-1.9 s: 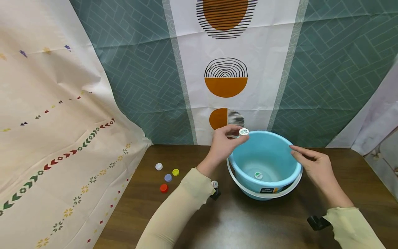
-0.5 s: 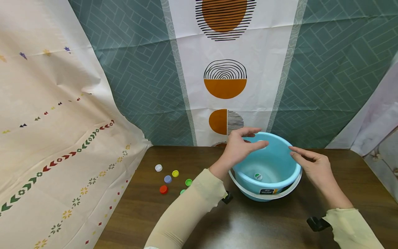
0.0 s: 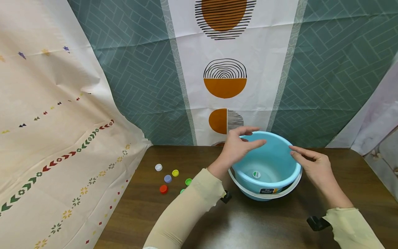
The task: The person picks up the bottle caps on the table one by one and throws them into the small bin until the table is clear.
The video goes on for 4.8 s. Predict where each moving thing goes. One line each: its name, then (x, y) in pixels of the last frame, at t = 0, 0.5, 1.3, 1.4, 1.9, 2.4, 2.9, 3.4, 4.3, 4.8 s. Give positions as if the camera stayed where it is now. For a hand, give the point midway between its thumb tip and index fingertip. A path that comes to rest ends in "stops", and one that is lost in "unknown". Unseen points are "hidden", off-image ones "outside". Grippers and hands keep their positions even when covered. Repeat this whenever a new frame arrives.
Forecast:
white bottle cap with red logo: (214, 185) (214, 185) (214, 185) (214, 185) (214, 185) (214, 185) (214, 184) (214, 184) (209, 171) (207, 162)
left hand: (260, 136) (245, 132) (210, 151) (211, 155) (214, 174) (214, 183) (213, 185) (212, 186) (209, 173) (207, 164)

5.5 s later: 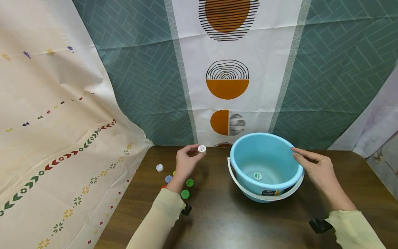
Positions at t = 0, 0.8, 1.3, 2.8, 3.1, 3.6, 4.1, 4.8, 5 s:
white bottle cap with red logo: (202, 149) (204, 141) (209, 137) (236, 136) (244, 137) (255, 140) (259, 141) (261, 141) (258, 175)
left hand: (201, 150) (203, 143) (209, 139) (235, 136) (243, 138) (254, 142) (258, 143) stops

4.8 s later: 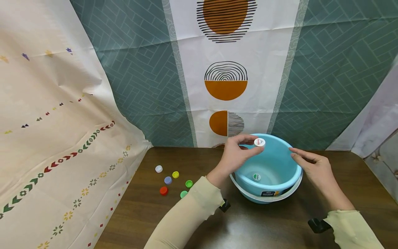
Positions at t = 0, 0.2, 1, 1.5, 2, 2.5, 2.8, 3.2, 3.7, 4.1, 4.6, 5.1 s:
white bottle cap with red logo: (259, 142) (256, 176) hidden hidden hidden hidden hidden hidden hidden hidden hidden hidden
lime green bottle cap: (189, 183) (189, 183) (189, 183) (189, 183) (189, 183) (189, 183) (189, 183) (189, 183) (189, 182) (191, 177) (195, 167) (197, 155)
left hand: (259, 144) (258, 144) (227, 137) (194, 148) (190, 172) (191, 181) (190, 184) (188, 185) (189, 184) (190, 179) (193, 169) (197, 155)

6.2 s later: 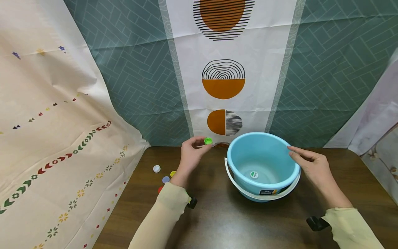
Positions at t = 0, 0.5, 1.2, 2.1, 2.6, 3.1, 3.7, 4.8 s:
lime green bottle cap: (208, 141) (216, 140) (230, 138) (254, 136) hidden hidden hidden hidden
left hand: (208, 142) (215, 142) (229, 139) (254, 137) (257, 138) (257, 137) (235, 134) (168, 144)

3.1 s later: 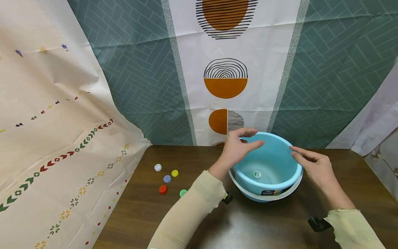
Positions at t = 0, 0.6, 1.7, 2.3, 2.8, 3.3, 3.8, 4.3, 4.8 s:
plain white bottle cap: (158, 167) (158, 167) (158, 167) (158, 167) (158, 167) (159, 167) (159, 167) (166, 158) (176, 150)
left hand: (259, 137) (237, 134) (170, 143) (155, 155) (153, 162) (158, 168) (158, 169) (165, 159) (177, 151)

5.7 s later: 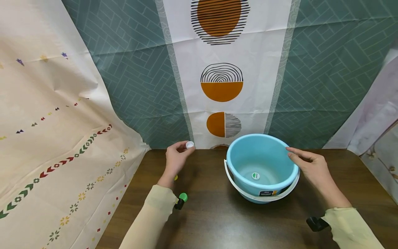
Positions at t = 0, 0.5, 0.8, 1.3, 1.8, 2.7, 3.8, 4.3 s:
plain white bottle cap: (190, 145) (198, 141) (202, 140) (212, 140) (222, 139) (244, 138) hidden hidden
left hand: (191, 146) (199, 142) (203, 142) (212, 141) (223, 140) (245, 139) (253, 138) (249, 138)

